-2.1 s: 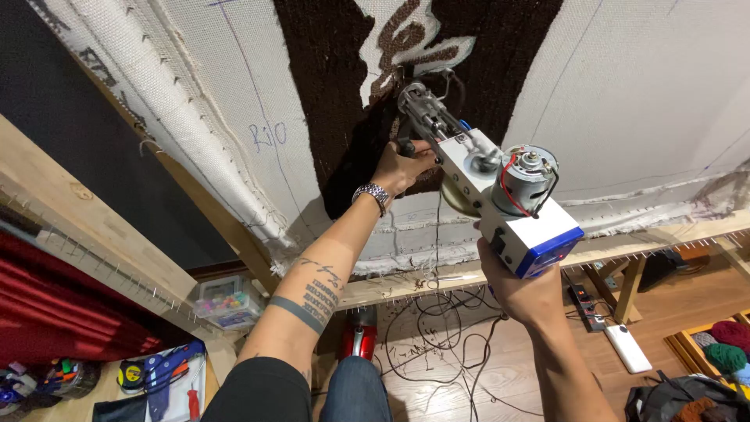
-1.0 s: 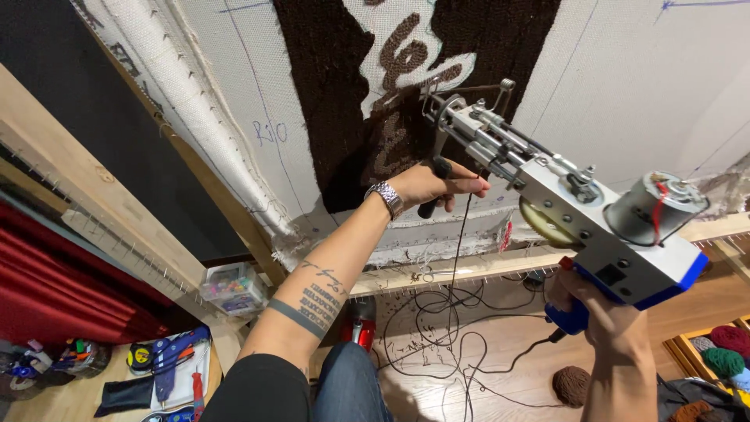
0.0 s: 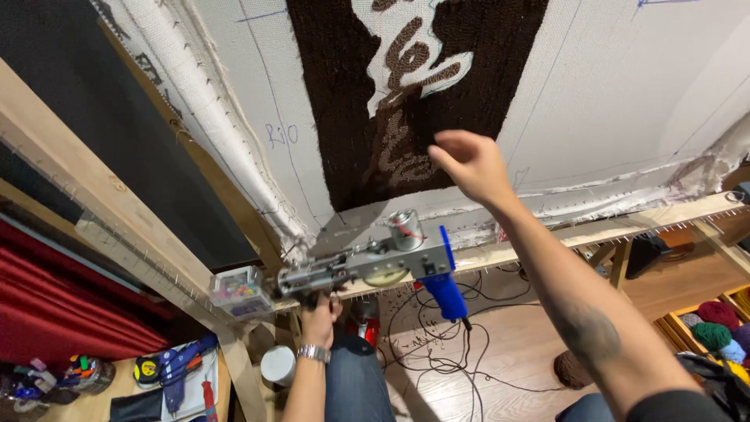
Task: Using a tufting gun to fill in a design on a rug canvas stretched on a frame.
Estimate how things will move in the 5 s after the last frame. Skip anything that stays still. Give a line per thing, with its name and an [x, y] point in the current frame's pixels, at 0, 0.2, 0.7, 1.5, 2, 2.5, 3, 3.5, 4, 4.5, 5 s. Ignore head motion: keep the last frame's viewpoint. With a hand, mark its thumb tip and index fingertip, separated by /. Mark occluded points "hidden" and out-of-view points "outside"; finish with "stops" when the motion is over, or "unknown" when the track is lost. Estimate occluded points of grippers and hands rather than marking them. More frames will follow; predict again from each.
silver and blue tufting gun: [387, 263] [373, 280] [391, 312] [402, 319] [405, 323] [413, 313] [414, 329] [413, 319] [418, 318] [474, 261] [474, 223]
left hand: [324, 289]/[331, 298] [317, 299]/[327, 323] [333, 320]/[335, 350] [344, 351]/[345, 349] [342, 340]/[347, 360] [347, 331]/[354, 359] [351, 338]/[352, 365] [356, 331]/[356, 328] [362, 328]/[361, 324] [412, 252]/[397, 241] [419, 201]/[411, 186]
right hand: [426, 153]/[432, 137] [402, 117]/[406, 110] [403, 140]/[409, 97] [393, 150]/[394, 101] [409, 193]/[409, 150] [472, 323]/[459, 308] [421, 375]/[435, 397] [422, 366]/[433, 377] [422, 366]/[435, 392] [467, 333]/[468, 333] [455, 283]/[451, 279]

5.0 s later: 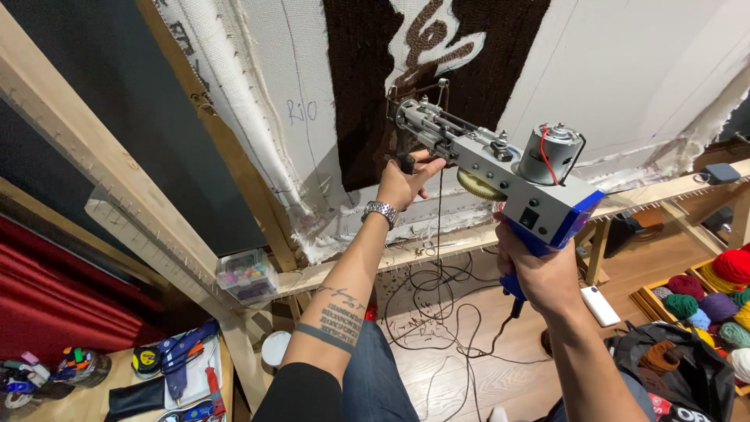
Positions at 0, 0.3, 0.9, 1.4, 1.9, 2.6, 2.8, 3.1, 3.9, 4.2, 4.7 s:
silver and blue tufting gun: [502, 178] [499, 176] [491, 171] [485, 184] [483, 184] [459, 170] [453, 165] [450, 164] [442, 159] [441, 157] [440, 149]
left hand: [443, 165]/[432, 154] [440, 164]/[430, 152] [436, 159]/[428, 148] [431, 167]/[424, 156] [430, 168]/[425, 156] [414, 154]/[411, 143] [408, 152]/[401, 142] [410, 147]/[396, 139] [399, 137]/[391, 132] stops
right hand: [496, 223]/[492, 220] [495, 217]/[492, 212] [491, 218]/[488, 213] [484, 235]/[487, 251] [485, 234]/[491, 255] [457, 212]/[457, 223] [446, 213]/[444, 209] [432, 200]/[428, 202] [427, 198]/[425, 198] [431, 187]/[425, 182] [429, 177]/[433, 184]

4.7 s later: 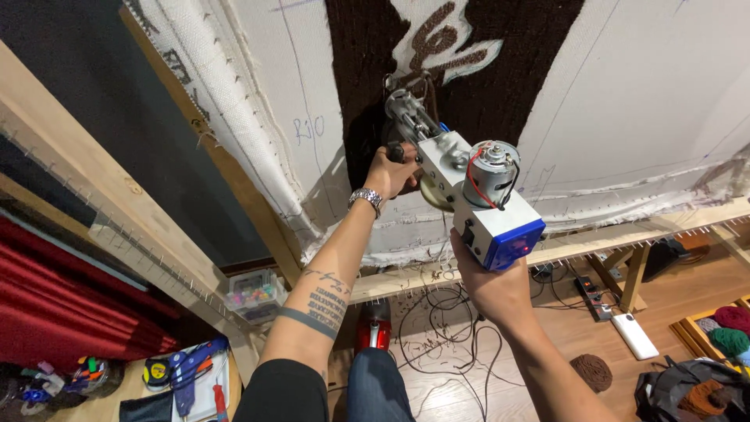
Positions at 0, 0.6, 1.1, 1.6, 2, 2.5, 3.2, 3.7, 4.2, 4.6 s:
silver and blue tufting gun: [462, 185] [472, 177] [515, 196] [565, 229] [579, 230] [545, 226] [543, 228] [542, 227] [529, 219] [478, 200]
left hand: [415, 166]/[413, 156] [419, 155]/[415, 151] [453, 182]/[455, 161] [485, 200]/[490, 195] [487, 209]/[488, 212] [470, 221]/[469, 207] [465, 214]/[465, 203] [463, 213]/[462, 206] [460, 209]/[459, 198] [436, 179]/[432, 169]
right hand: [447, 234]/[452, 242] [455, 233]/[464, 257] [512, 250]/[516, 272] [569, 302]/[563, 269] [575, 302]/[583, 292] [541, 294]/[543, 300] [537, 295]/[540, 300] [538, 297]/[541, 307] [528, 287]/[526, 284] [477, 266]/[471, 252]

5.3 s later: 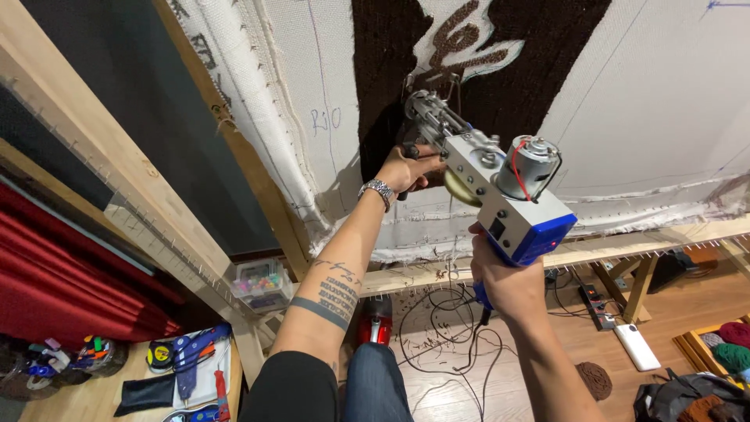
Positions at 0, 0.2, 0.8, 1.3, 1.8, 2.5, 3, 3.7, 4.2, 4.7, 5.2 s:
silver and blue tufting gun: [490, 184] [491, 180] [500, 171] [521, 187] [586, 223] [617, 234] [625, 243] [585, 227] [563, 216] [555, 211] [541, 205]
left hand: [445, 163]/[438, 152] [443, 157]/[437, 150] [442, 152]/[432, 145] [470, 164]/[461, 149] [497, 196]/[505, 188] [528, 202]/[503, 162] [523, 222]/[517, 224] [489, 213]/[484, 221] [478, 211]/[472, 219] [479, 206]/[467, 217] [473, 200]/[469, 193]
right hand: [475, 241]/[467, 232] [482, 239]/[471, 229] [485, 227]/[478, 216] [510, 242]/[508, 244] [578, 287]/[574, 265] [608, 307]/[600, 286] [612, 314]/[600, 283] [578, 290]/[560, 268] [558, 282]/[557, 277] [550, 277]/[543, 262] [535, 272]/[534, 268]

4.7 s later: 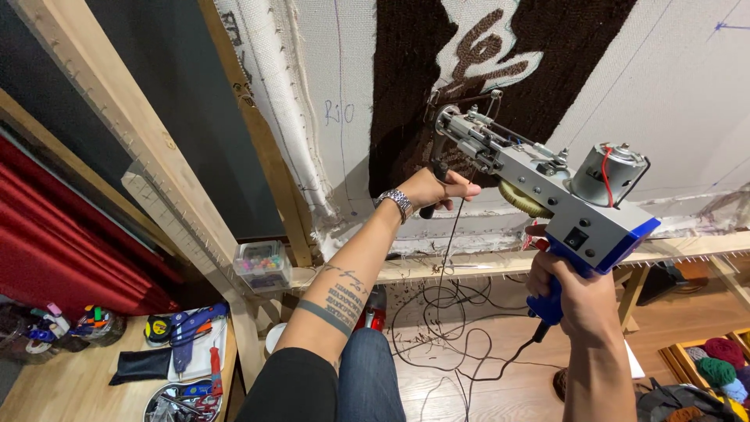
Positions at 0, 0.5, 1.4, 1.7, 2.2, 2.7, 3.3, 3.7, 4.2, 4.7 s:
silver and blue tufting gun: [547, 195] [535, 190] [483, 178] [489, 168] [491, 160] [498, 154] [562, 190] [603, 205] [557, 197] [547, 189]
left hand: [478, 189]/[466, 200] [473, 185]/[469, 179] [445, 160]/[439, 152] [448, 152]/[445, 145] [449, 143]/[448, 142] [456, 134]/[450, 129] [490, 162]/[498, 165] [511, 176]/[511, 184] [482, 194]/[465, 206] [479, 189]/[477, 191]
right hand: [538, 253]/[533, 240] [525, 247]/[524, 244] [462, 226]/[459, 218] [464, 218]/[461, 210] [469, 209]/[465, 201] [473, 201]/[471, 194] [547, 249]/[557, 244] [588, 264]/[569, 238] [549, 257]/[543, 243] [542, 247]/[531, 228]

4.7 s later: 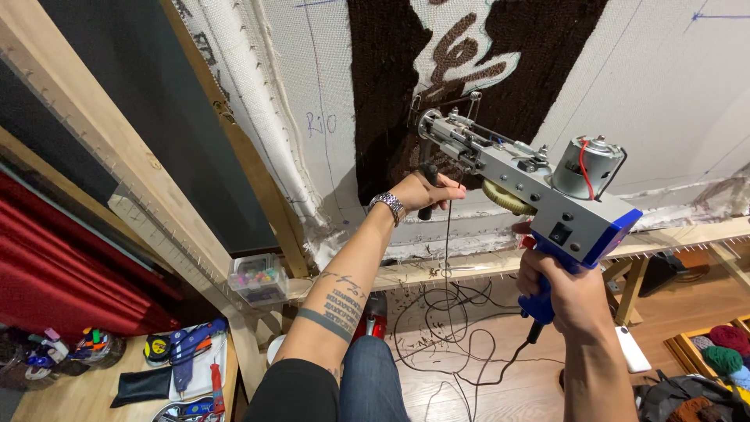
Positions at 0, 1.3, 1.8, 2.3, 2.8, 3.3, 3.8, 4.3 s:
silver and blue tufting gun: [531, 192] [476, 176] [479, 165] [485, 160] [492, 156] [542, 189] [583, 213] [566, 204]
left hand: [464, 195]/[463, 196] [439, 160]/[431, 159] [439, 153]/[434, 145] [444, 146]/[416, 146] [444, 141]/[442, 131] [474, 173]/[478, 165] [494, 181]/[501, 180] [470, 196]/[472, 190]
right hand: [527, 253]/[515, 233] [461, 218]/[453, 214] [464, 211]/[456, 206] [467, 207]/[459, 206] [472, 205]/[462, 200] [532, 252]/[523, 228] [568, 276]/[557, 257] [555, 274]/[547, 256]

